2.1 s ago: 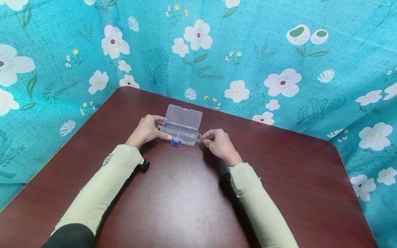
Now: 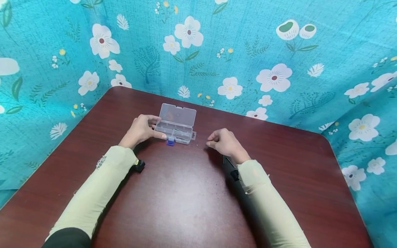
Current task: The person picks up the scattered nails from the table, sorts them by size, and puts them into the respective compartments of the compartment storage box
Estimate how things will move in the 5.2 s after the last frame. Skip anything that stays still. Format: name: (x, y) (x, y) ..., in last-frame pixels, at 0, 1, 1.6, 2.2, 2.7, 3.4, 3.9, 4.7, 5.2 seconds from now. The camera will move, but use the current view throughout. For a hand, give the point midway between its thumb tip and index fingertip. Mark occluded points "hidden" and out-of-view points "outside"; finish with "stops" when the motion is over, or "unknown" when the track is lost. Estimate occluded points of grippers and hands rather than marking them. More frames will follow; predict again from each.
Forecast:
long silver nail: hidden (223, 152) (221, 147) (204, 147) (194, 141) (185, 135) (180, 135) hidden hidden
right hand: (210, 144) (228, 152) (223, 143) (211, 140) (201, 138) (192, 133) (187, 133) (193, 135) (204, 141)

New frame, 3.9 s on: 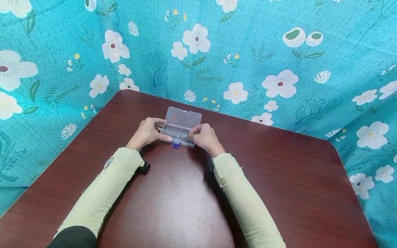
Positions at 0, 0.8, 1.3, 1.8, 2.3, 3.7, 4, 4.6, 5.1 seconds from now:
long silver nail: hidden hidden hidden hidden (230, 161) (224, 157) (218, 152) (200, 143) (192, 141)
right hand: (193, 136) (198, 138) (209, 145) (223, 152) (233, 160) (235, 154) (227, 151) (208, 143) (200, 138)

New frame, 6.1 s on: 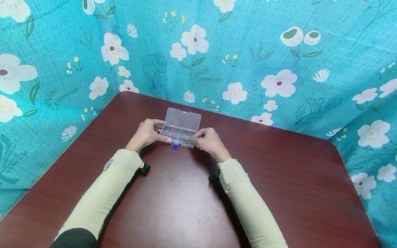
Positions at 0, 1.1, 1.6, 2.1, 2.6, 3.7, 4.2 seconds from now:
short silver nail: hidden hidden hidden (231, 159) (228, 153) (199, 138) (183, 134)
right hand: (196, 140) (220, 149) (230, 154) (237, 162) (234, 155) (204, 140) (189, 135)

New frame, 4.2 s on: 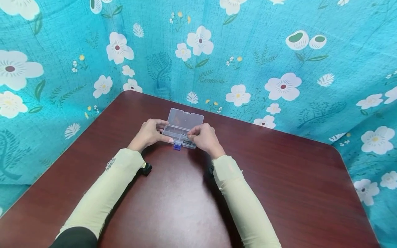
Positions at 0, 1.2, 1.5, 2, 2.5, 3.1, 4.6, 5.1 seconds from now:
short silver nail: (186, 135) (173, 134) hidden hidden hidden hidden hidden hidden
short silver nail: (232, 167) (232, 167) hidden hidden hidden (231, 165) (223, 153) (202, 142)
right hand: (192, 136) (177, 136) (187, 139) (211, 149) (224, 157) (235, 164) (228, 150) (207, 140)

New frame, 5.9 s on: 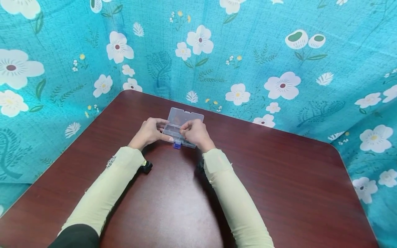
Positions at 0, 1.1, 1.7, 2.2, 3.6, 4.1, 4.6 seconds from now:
short silver nail: hidden hidden hidden hidden (226, 155) (204, 139) (183, 133)
right hand: (184, 132) (187, 136) (207, 145) (223, 154) (234, 158) (210, 139) (187, 134)

